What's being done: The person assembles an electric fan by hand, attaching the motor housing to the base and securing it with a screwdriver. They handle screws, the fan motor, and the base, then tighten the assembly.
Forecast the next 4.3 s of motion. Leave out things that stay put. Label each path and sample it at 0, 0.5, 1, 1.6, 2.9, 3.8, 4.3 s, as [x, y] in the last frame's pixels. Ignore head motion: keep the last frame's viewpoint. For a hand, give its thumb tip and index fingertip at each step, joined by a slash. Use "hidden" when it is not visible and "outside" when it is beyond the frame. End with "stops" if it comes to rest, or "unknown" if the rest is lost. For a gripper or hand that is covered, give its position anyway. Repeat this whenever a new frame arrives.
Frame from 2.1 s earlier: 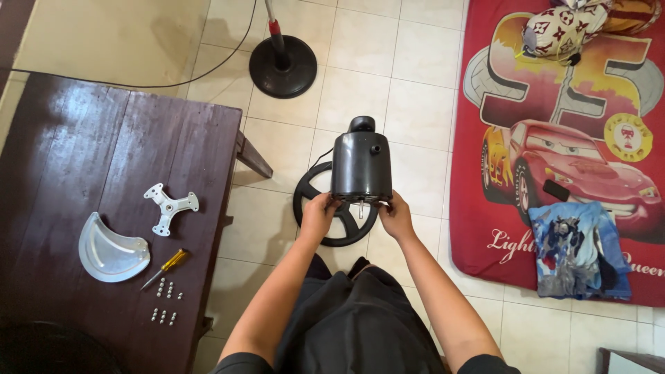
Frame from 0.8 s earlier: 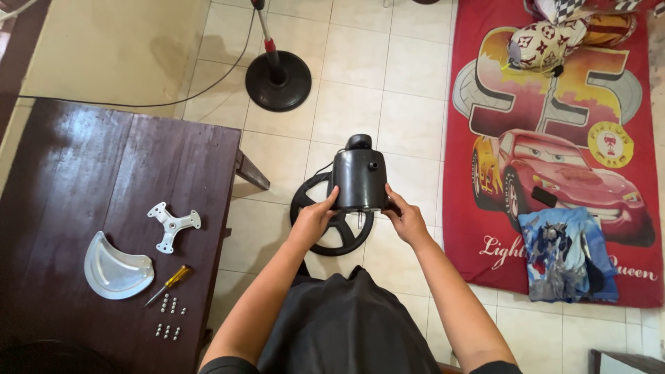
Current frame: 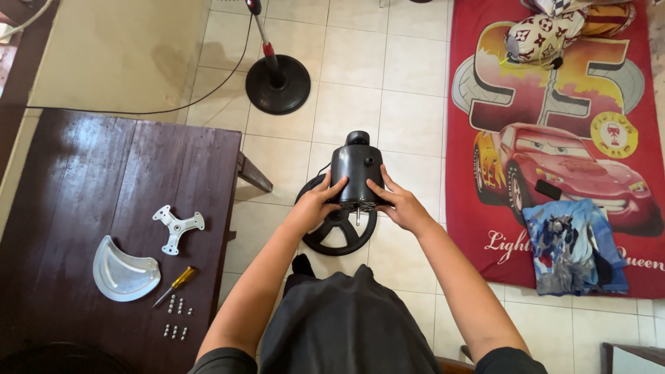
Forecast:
black fan motor housing: [356, 175] [360, 171] [361, 173] [354, 149] stops
yellow-handled screwdriver: [176, 286] [176, 286] [176, 286] [176, 286] [176, 286] [136, 262] [153, 272]
small silver screw: [180, 312] [180, 312] [180, 312] [180, 312] [180, 312] [180, 312] [122, 290]
left hand: [337, 210]/[347, 177] [340, 205]/[334, 164] [339, 211]/[338, 204] [329, 247]/[327, 242] [192, 331]/[191, 329] [162, 306]/[118, 302] [159, 310]/[105, 300]
right hand: [374, 211]/[365, 181] [381, 210]/[375, 176] [373, 211]/[377, 205] [384, 229]/[386, 224] [205, 300]/[209, 296] [139, 262]/[134, 258] [149, 280]/[143, 278]

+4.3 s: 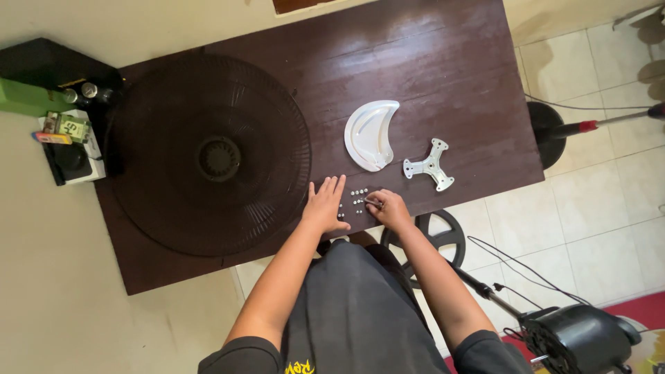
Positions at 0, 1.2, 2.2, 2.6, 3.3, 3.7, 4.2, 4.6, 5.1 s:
black fan motor housing: [580, 339] [580, 339] [580, 339] [580, 339] [580, 339] [580, 339] outside outside outside
yellow-handled screwdriver: [376, 205] [464, 342] outside outside outside outside outside outside outside
left hand: [347, 230]/[342, 175] [446, 345]/[453, 341] outside [540, 372]/[528, 366] [532, 363]/[520, 372] outside/[534, 361] outside outside outside
right hand: [368, 205]/[369, 199] [439, 329]/[441, 330] outside outside outside outside outside outside outside

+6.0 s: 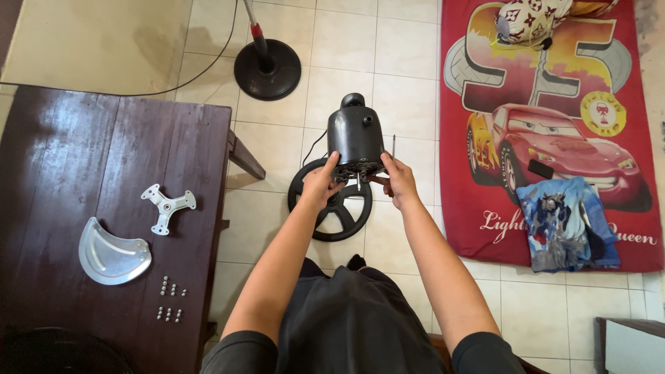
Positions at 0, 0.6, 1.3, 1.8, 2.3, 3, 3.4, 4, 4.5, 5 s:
yellow-handled screwdriver: [394, 159] [393, 157] [423, 175] [374, 210] [349, 217] [337, 216] [350, 223] [370, 224] [377, 224] [378, 222]
small silver screw: hidden hidden hidden hidden hidden [326, 194] [337, 198] [353, 202] stops
left hand: [335, 154]/[335, 174] [334, 153]/[338, 170] [313, 205]/[319, 203] [338, 208]/[348, 201] [312, 191]/[315, 198] [320, 195]/[324, 192] [332, 198]/[335, 196] [346, 195]/[353, 194] [348, 196]/[355, 196] [352, 195]/[357, 191]
right hand: [385, 154]/[377, 155] [386, 153]/[380, 153] [414, 174]/[406, 177] [367, 214]/[362, 219] [342, 226]/[339, 228] [342, 230]/[335, 217] [351, 233]/[348, 219] [373, 233]/[366, 218] [384, 230]/[373, 220] [384, 228]/[374, 218]

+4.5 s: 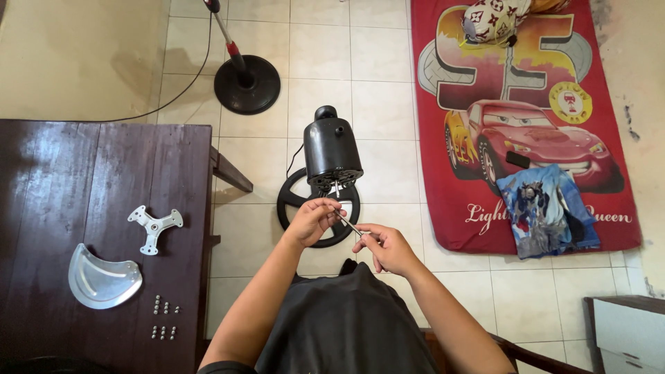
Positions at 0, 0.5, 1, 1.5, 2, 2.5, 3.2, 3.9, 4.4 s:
yellow-handled screwdriver: [359, 232] [359, 230] [349, 215] [340, 210] [338, 207] [336, 207] [335, 213] [336, 209] [335, 207]
small silver screw: [338, 213] [337, 211] [338, 192] [333, 186] [333, 184] [331, 183] hidden hidden hidden
left hand: [330, 206]/[336, 206] [333, 205]/[337, 201] [334, 192]/[338, 189] [328, 186]/[332, 186] [328, 183]/[331, 185] [327, 181]/[329, 183] [327, 184]/[330, 184] [323, 182]/[329, 182] [321, 181]/[328, 181]
right hand: [365, 237]/[354, 228] [365, 235]/[356, 226] [353, 222]/[346, 214] [340, 216]/[338, 208] [337, 213]/[336, 205] [334, 211]/[334, 202] [334, 212]/[335, 215] [331, 220]/[336, 220] [331, 218]/[336, 219]

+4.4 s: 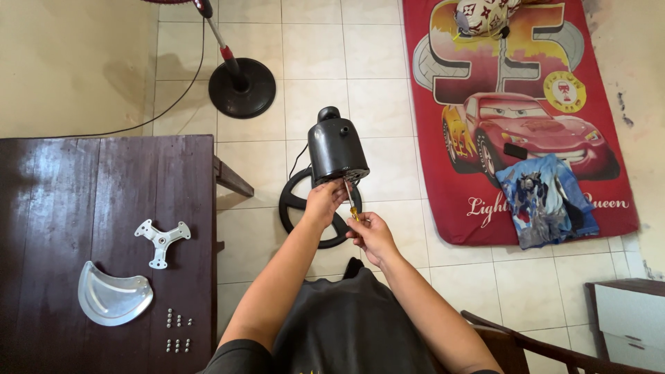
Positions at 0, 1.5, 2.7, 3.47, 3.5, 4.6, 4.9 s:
left hand: [336, 182]/[343, 181] [344, 181]/[347, 186] [345, 183]/[346, 190] stops

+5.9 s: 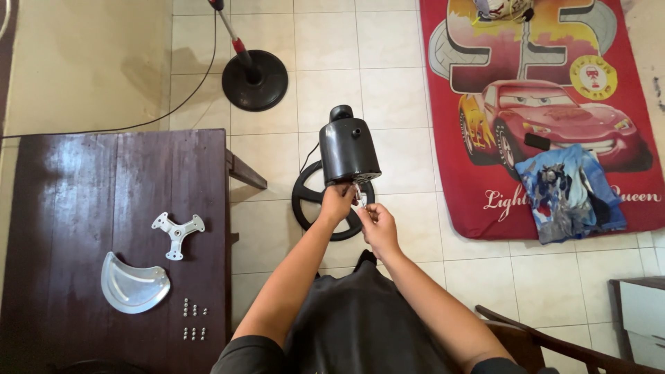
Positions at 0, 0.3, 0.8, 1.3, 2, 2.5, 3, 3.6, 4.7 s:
yellow-handled screwdriver: [364, 206] [363, 205] [365, 201] [366, 204] [366, 203] [350, 213] [220, 279] [144, 312] [166, 315]
left hand: [355, 187]/[357, 192] [354, 188]/[354, 196] [356, 186]/[358, 192] [357, 189]/[358, 196] [360, 192]/[359, 200] [345, 219]/[343, 221] [242, 296]/[243, 295] [135, 359]/[136, 361] [135, 355]/[129, 355]
right hand: [361, 208]/[362, 211] [366, 204]/[357, 208] [363, 199]/[361, 196] [369, 203]/[362, 209] [369, 202]/[363, 210] [351, 218]/[349, 229] [225, 287]/[230, 287] [146, 320]/[143, 315] [160, 334]/[165, 331]

